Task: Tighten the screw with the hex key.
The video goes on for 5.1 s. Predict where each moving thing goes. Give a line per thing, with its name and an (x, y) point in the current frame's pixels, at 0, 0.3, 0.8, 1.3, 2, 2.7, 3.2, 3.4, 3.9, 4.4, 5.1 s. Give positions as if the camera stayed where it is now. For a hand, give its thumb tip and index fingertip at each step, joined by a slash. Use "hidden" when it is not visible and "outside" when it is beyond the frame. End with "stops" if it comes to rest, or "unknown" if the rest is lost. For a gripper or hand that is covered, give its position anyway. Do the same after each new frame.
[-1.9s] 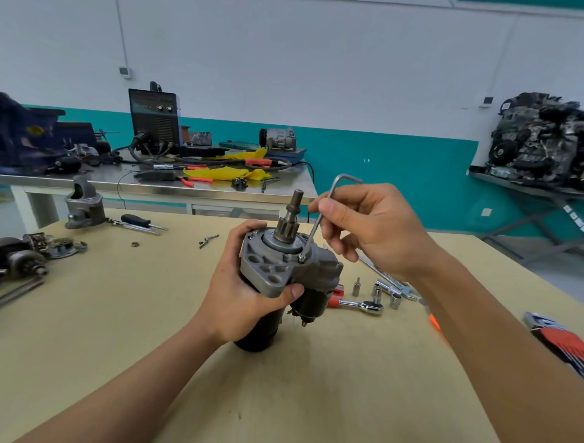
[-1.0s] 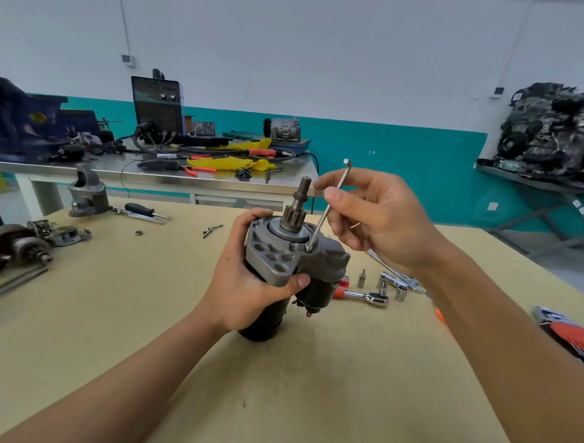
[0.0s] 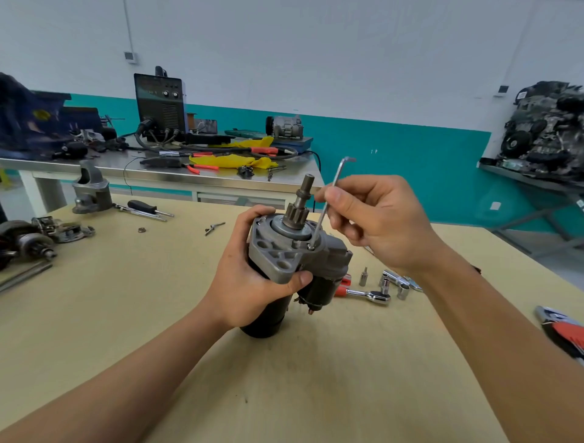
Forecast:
right hand: (325, 190)/(316, 198) (326, 189)/(316, 184) (333, 190)/(315, 188) (326, 190)/(312, 194) (321, 192)/(324, 191) (326, 186)/(321, 197) (330, 189)/(314, 187) (323, 193)/(327, 205) (329, 199)/(311, 191) (314, 192)/(329, 207) (337, 154)/(362, 206)

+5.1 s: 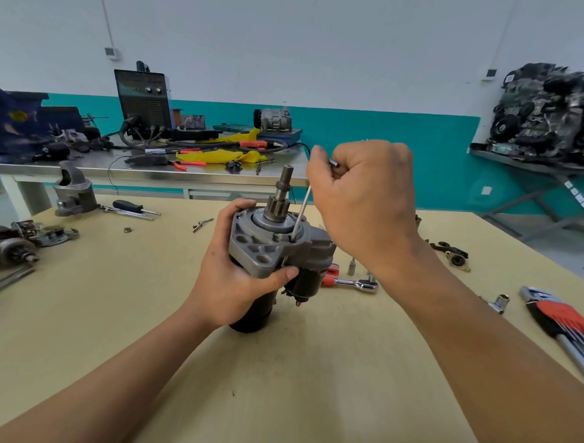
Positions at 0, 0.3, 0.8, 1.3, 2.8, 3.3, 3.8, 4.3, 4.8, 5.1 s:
starter motor: (276, 257) (278, 256) (283, 265) (288, 301) (257, 263) (257, 259) (262, 265) (253, 288) stops
silver L-shaped hex key: (307, 196) (318, 192) (353, 239) (363, 256) (293, 190) (296, 192) (295, 195) (287, 184) (299, 189) (300, 190)
left hand: (293, 271)/(260, 204) (305, 270)/(262, 206) (299, 297)/(282, 219) (298, 321)/(310, 253) (273, 292)/(268, 202) (289, 288)/(262, 199) (301, 281)/(273, 218) (280, 188)/(290, 232) (283, 205)/(286, 227) (278, 209)/(292, 224)
right hand: (312, 142)/(337, 194) (325, 141)/(350, 196) (346, 219)/(343, 242) (381, 240)/(361, 247) (289, 178)/(282, 197) (291, 180)/(287, 207) (287, 181)/(280, 204) (273, 184)/(273, 210) (308, 149)/(323, 189) (304, 158)/(319, 188)

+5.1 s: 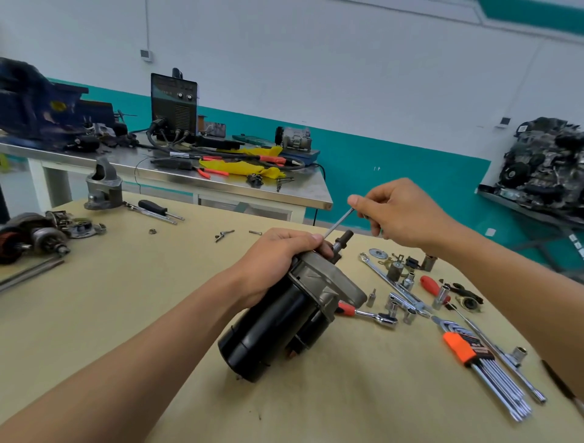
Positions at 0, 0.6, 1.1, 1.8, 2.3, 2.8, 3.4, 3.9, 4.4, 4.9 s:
left hand: (320, 238)/(334, 256) (322, 235)/(328, 254) (319, 233)/(325, 251) (320, 236)/(325, 256) (324, 234)/(324, 258) (323, 237)/(327, 253) (322, 238)/(326, 256) (302, 227)/(329, 242) (295, 228)/(328, 240) (300, 230)/(331, 241)
right hand: (348, 192)/(358, 222) (346, 194)/(374, 217) (354, 184)/(336, 195) (338, 180)/(347, 203) (347, 195)/(340, 206) (341, 206)/(335, 214) (344, 207)/(329, 214) (335, 208)/(335, 226) (327, 203)/(333, 223) (329, 207)/(337, 224)

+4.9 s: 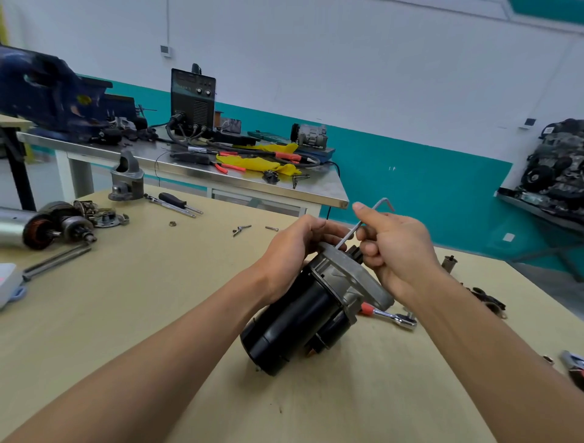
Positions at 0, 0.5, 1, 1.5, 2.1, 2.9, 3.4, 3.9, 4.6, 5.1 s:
starter motor: (310, 306) (310, 306) (310, 305) (310, 307) (308, 305) (308, 304) (308, 304) (307, 304) (308, 304) (322, 307)
silver L-shaped hex key: (360, 222) (358, 222) (361, 222) (368, 218) (364, 223) (361, 220) (360, 221) (363, 223) (364, 224) (404, 229)
left hand: (323, 226)/(354, 238) (324, 227)/(353, 240) (323, 226)/(353, 240) (350, 242)/(358, 253) (349, 238)/(360, 256) (343, 240)/(359, 254) (339, 240)/(354, 255) (340, 240)/(355, 255) (340, 241)/(355, 255) (364, 328)/(351, 282)
right hand: (353, 204)/(361, 221) (351, 207)/(360, 224) (354, 209)/(363, 225) (389, 182)/(370, 214) (377, 194)/(379, 216) (375, 192)/(364, 200) (373, 194)/(390, 214) (376, 183)/(375, 207) (374, 179)/(373, 200) (430, 205)/(416, 221)

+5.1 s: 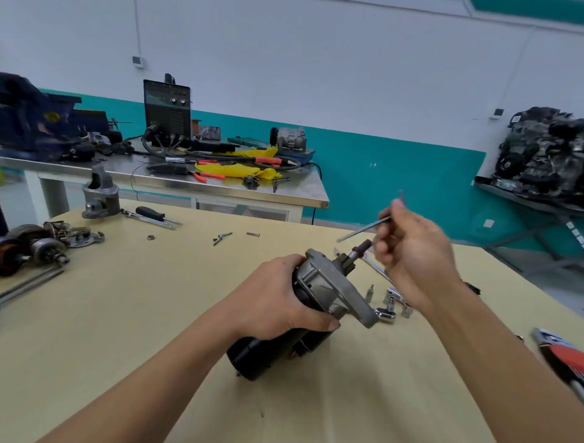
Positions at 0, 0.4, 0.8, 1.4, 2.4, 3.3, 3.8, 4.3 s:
starter motor: (299, 309) (327, 341) (320, 331) (319, 331) (322, 332) (319, 331) (315, 335) (315, 335)
silver L-shaped hex key: (371, 226) (410, 294) (402, 305) stops
left hand: (337, 325)/(325, 281) (342, 381)/(372, 289) (333, 377)/(350, 296) (330, 364)/(339, 304) (335, 369)/(344, 302) (333, 364)/(340, 302) (393, 307)/(388, 303) (389, 296)/(384, 311)
right hand: (394, 201)/(381, 217) (428, 285)/(412, 291) (420, 300)/(405, 302) (423, 290)/(402, 297) (423, 291)/(404, 299) (422, 290)/(401, 296) (415, 294)/(403, 305) (405, 307)/(403, 288)

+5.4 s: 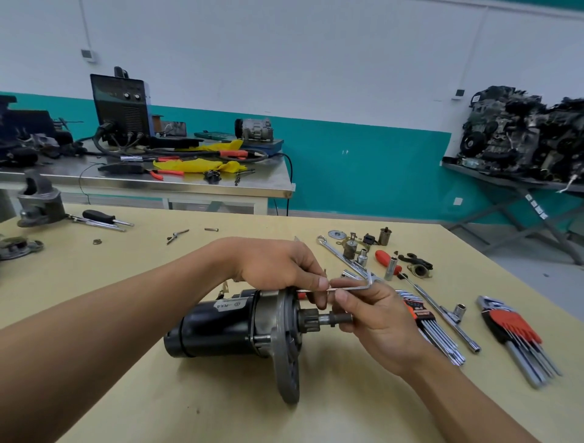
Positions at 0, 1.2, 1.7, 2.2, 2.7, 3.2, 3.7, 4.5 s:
left hand: (329, 286)/(321, 305) (324, 289)/(318, 294) (329, 294)/(322, 297) (327, 280)/(322, 297) (328, 289)/(321, 295) (327, 282)/(322, 300) (328, 284)/(320, 294) (329, 292)/(320, 302)
right hand: (333, 295)/(325, 286) (374, 259)/(349, 296) (364, 274)/(343, 289) (356, 286)/(348, 276) (373, 263)/(349, 285) (362, 283)/(353, 285) (364, 281)/(350, 288) (343, 292)/(329, 288)

